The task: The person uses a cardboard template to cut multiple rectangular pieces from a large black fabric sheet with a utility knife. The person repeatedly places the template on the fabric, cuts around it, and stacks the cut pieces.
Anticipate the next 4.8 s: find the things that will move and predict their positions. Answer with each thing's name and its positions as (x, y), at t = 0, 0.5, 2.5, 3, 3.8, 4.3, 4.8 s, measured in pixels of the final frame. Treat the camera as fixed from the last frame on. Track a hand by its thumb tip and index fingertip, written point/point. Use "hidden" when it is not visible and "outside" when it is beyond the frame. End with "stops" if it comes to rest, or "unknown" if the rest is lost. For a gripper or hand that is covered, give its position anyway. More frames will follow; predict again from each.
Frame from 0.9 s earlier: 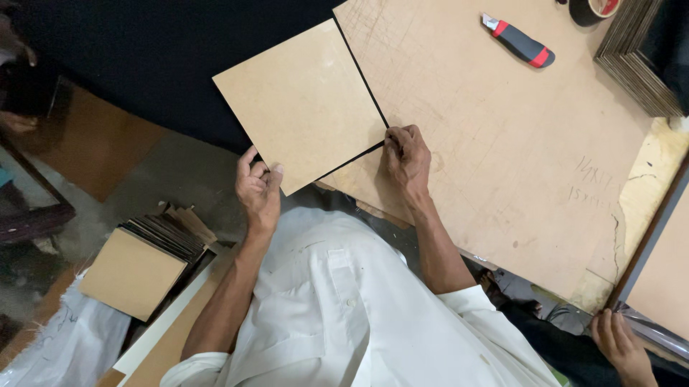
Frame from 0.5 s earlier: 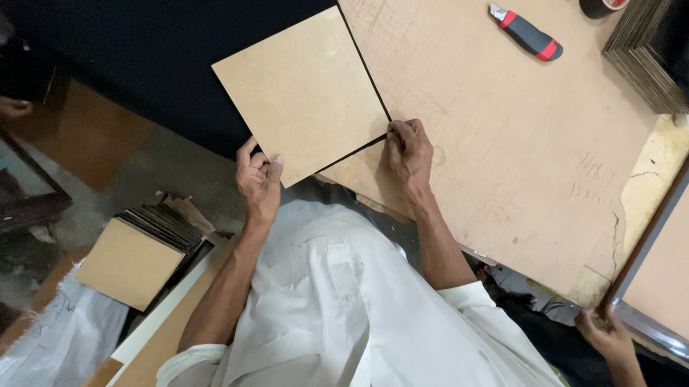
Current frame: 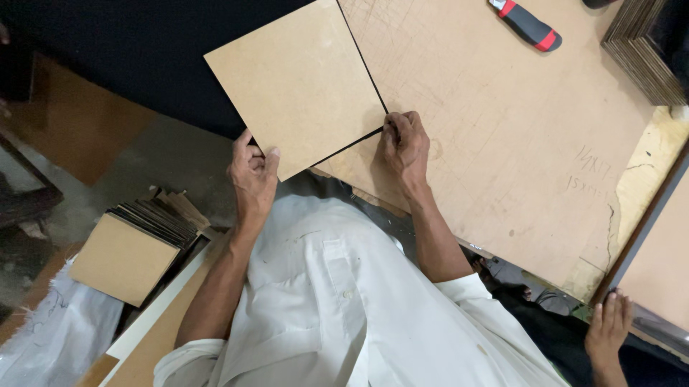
square cardboard template: (296, 87) (299, 90) (364, 46) (345, 25) stops
large black fabric sheet: (145, 52) (153, 76) outside outside (142, 47) stops
red and gray utility knife: (526, 25) (526, 25) (526, 25) (526, 25) (486, 9) (277, 38) (275, 35)
left hand: (276, 151)/(254, 126) (224, 113)/(204, 96) unknown
right hand: (389, 127)/(388, 117) (427, 112)/(432, 102) (435, 85)/(438, 84) (488, 62)/(493, 44) (471, 44)/(476, 31) (293, 65)/(281, 23) (291, 62)/(279, 23)

